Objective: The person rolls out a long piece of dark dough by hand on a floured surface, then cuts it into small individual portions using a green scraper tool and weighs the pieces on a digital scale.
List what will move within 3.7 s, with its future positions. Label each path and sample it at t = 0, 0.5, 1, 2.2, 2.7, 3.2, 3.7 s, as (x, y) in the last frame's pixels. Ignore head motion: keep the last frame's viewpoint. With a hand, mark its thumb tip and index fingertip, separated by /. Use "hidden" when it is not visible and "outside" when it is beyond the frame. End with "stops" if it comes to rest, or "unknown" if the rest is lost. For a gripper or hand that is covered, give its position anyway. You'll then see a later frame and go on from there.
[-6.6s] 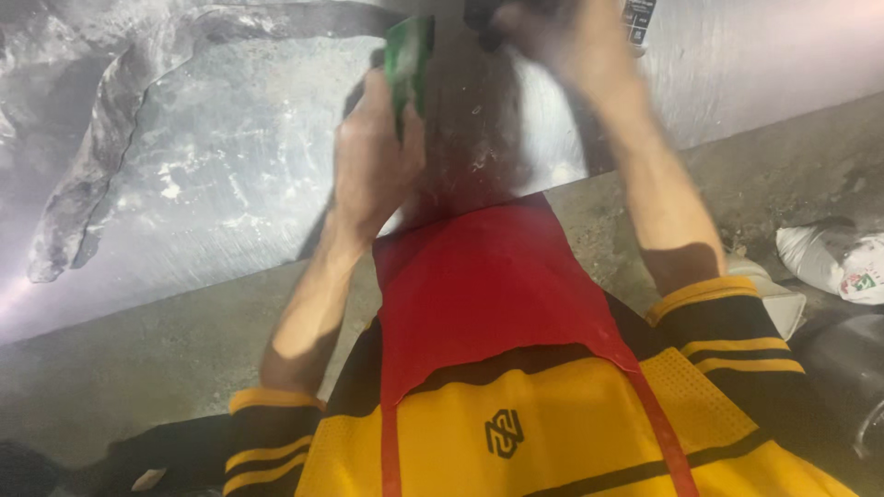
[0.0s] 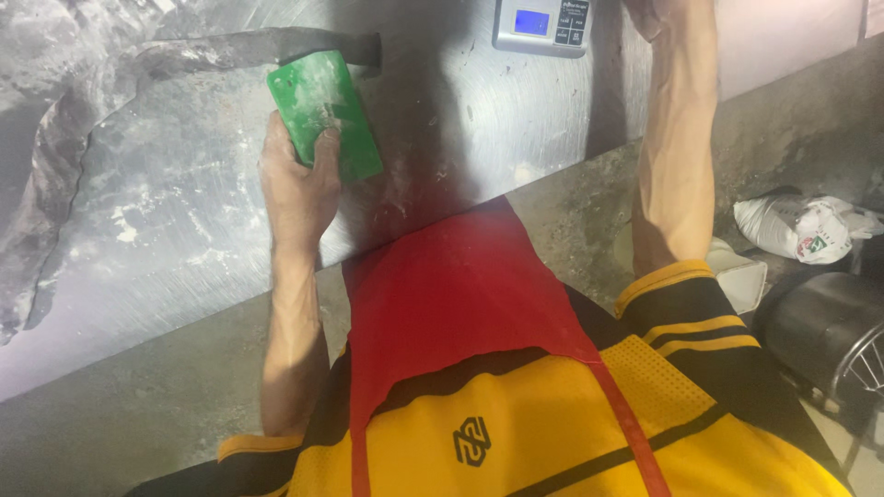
green plastic dough scraper: (325, 116) (332, 121) (345, 106) (394, 79) (318, 115) (361, 111) (361, 111)
long dark dough rope: (124, 72) (124, 72) (124, 72) (129, 95) (103, 101) stops
left hand: (327, 131)/(320, 115) (334, 133)/(321, 101) (338, 132)/(334, 116) (383, 95)/(368, 60) (302, 134)/(298, 103) (323, 32)/outside outside

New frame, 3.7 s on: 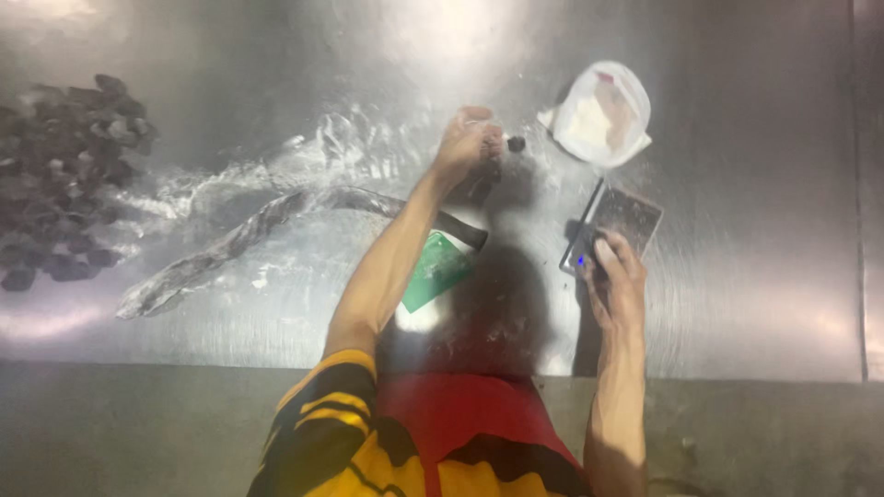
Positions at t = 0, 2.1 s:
small dark dough piece: (517, 144) (397, 252)
right hand: (594, 243)/(591, 234) (333, 287)/(329, 274)

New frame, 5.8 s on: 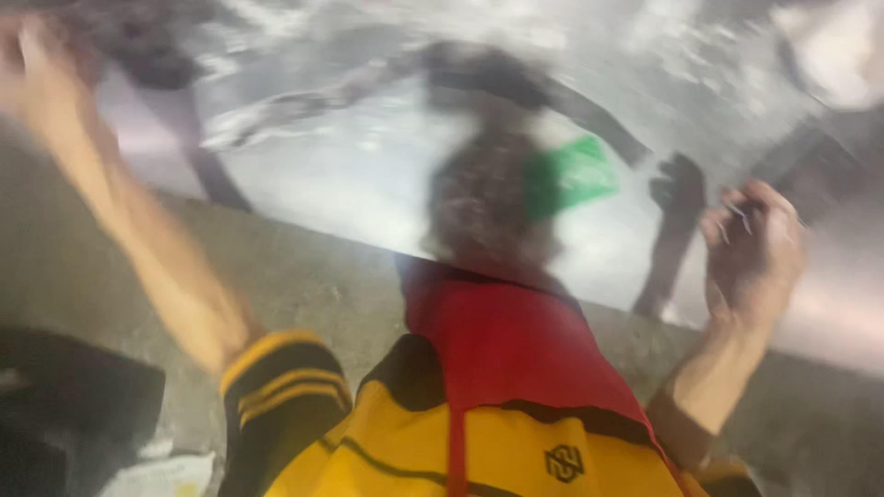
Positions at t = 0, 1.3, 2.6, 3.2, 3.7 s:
green plastic dough scraper: (570, 175) (648, 148) outside outside outside
long dark dough rope: (435, 65) (435, 65) (435, 65) (666, 5) (665, 0)
left hand: (58, 29)/(57, 24) (461, 167)/(449, 149) (560, 110)/(554, 80) (644, 115)/(654, 87) (653, 104)/(670, 62)
right hand: (779, 212)/(750, 197) (836, 69)/(848, 59) (657, 114)/(685, 86) (650, 127)/(672, 110) (651, 130)/(669, 112)

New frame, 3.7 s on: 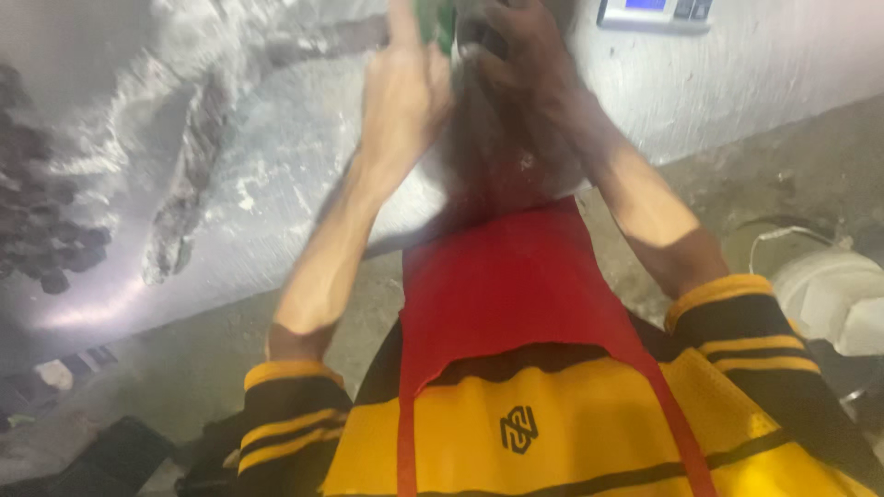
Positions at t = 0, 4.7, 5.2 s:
green plastic dough scraper: (435, 23) (385, 138) (376, 139)
long dark dough rope: (256, 55) (218, 87) (218, 87)
left hand: (428, 56)/(403, 5) (388, 155)/(379, 140) (379, 156)/(360, 132)

